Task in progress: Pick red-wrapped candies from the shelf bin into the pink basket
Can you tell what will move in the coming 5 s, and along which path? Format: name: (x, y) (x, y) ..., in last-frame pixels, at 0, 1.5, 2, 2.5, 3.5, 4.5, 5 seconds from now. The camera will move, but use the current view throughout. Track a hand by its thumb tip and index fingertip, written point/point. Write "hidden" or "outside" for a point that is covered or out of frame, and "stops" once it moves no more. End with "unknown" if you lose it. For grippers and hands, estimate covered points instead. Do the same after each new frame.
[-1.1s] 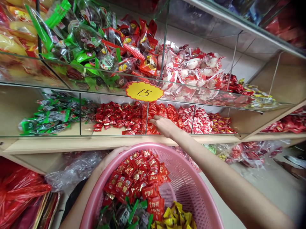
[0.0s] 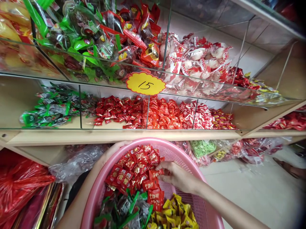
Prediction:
pink plastic basket: (152, 193) (152, 187) hidden hidden (151, 184) (151, 187) (151, 190)
red-wrapped candy: hidden (155, 118) (167, 131) (170, 162) hidden hidden hidden
red-wrapped candy: hidden hidden hidden hidden hidden (155, 121) (173, 154)
right hand: (160, 177)/(156, 172) (156, 120)/(154, 121) (175, 132)/(175, 132) (173, 163)/(177, 163) (166, 131)/(169, 138) (154, 120)/(155, 122) (179, 154)/(181, 157)

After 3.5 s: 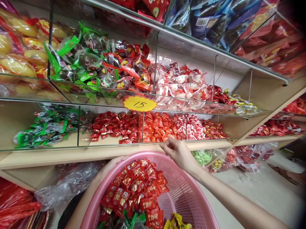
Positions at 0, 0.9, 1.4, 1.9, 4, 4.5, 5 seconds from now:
pink plastic basket: (149, 202) (149, 207) (149, 210) (148, 213) (150, 214) stops
red-wrapped candy: hidden (151, 135) (169, 168) (168, 195) hidden hidden hidden
left hand: (129, 158)/(135, 160) (128, 159)/(135, 160) (129, 159)/(134, 161) (125, 154)/(130, 155) (127, 155)/(133, 158) unknown
right hand: (161, 145)/(165, 152) (150, 133)/(151, 136) (176, 167)/(178, 170) (175, 189)/(175, 192) (162, 131)/(166, 131) (156, 210)/(155, 200) (152, 196)/(153, 186)

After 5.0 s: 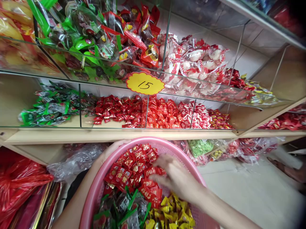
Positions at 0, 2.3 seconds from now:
right hand: (153, 176)/(154, 168) (166, 153)/(163, 154)

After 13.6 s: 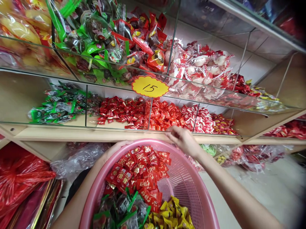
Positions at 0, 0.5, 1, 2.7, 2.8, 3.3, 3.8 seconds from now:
red-wrapped candy: hidden hidden (168, 122) (160, 208) stops
left hand: (133, 144)/(140, 145) (132, 142)/(138, 144) (131, 142)/(137, 145) (130, 139)/(135, 140) (131, 140)/(136, 142) (132, 144)/(137, 145) unknown
right hand: (167, 135)/(166, 134) (168, 125)/(168, 124) (166, 127)/(168, 124) (166, 169)/(160, 160) (169, 143)/(166, 139) (160, 127)/(161, 123) (160, 127)/(162, 125)

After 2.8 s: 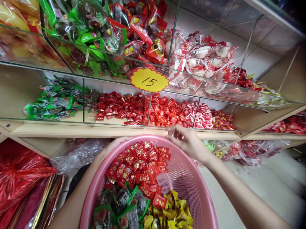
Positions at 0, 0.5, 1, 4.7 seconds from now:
right hand: (168, 138)/(166, 134) (159, 123)/(161, 119) (160, 123)/(162, 121) (166, 121)/(163, 116)

